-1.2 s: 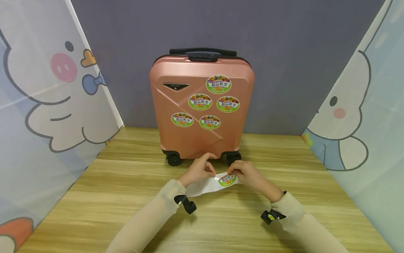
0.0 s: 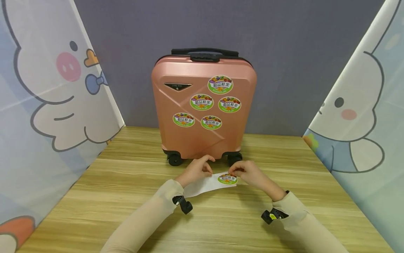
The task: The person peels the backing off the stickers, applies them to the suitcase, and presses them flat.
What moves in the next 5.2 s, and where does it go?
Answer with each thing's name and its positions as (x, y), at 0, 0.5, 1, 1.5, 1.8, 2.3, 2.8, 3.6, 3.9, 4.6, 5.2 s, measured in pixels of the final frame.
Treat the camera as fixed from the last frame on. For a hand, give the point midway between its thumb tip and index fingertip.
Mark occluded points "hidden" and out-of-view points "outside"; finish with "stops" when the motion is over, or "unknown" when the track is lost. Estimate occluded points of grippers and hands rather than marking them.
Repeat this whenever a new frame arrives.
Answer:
oval fruit sticker: (228, 179) (230, 174) (228, 171) (226, 172) (225, 171) (219, 167) (212, 162) (202, 151) (199, 146) (196, 140) (194, 138)
left hand: (214, 171) (212, 177) (213, 173) (218, 174) (216, 174) (210, 170) (201, 161) (189, 152) (186, 148) (181, 144) (180, 143)
right hand: (232, 176) (235, 171) (234, 168) (232, 168) (231, 165) (230, 158) (224, 156) (214, 149) (212, 144) (207, 139) (203, 140)

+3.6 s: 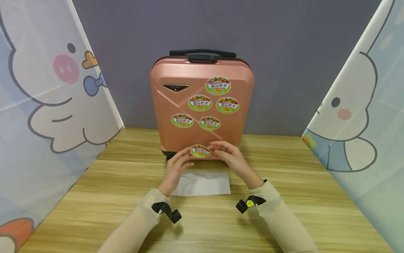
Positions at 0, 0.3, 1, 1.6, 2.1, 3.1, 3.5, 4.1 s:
oval fruit sticker: (200, 151) (198, 146) (194, 141) (192, 139) stops
left hand: (188, 153) (185, 149) (180, 144) (179, 144) (179, 143) (178, 143) (176, 144) (187, 138)
right hand: (213, 149) (211, 144) (206, 139) (201, 140) (202, 139) (200, 141) (201, 142) (204, 143)

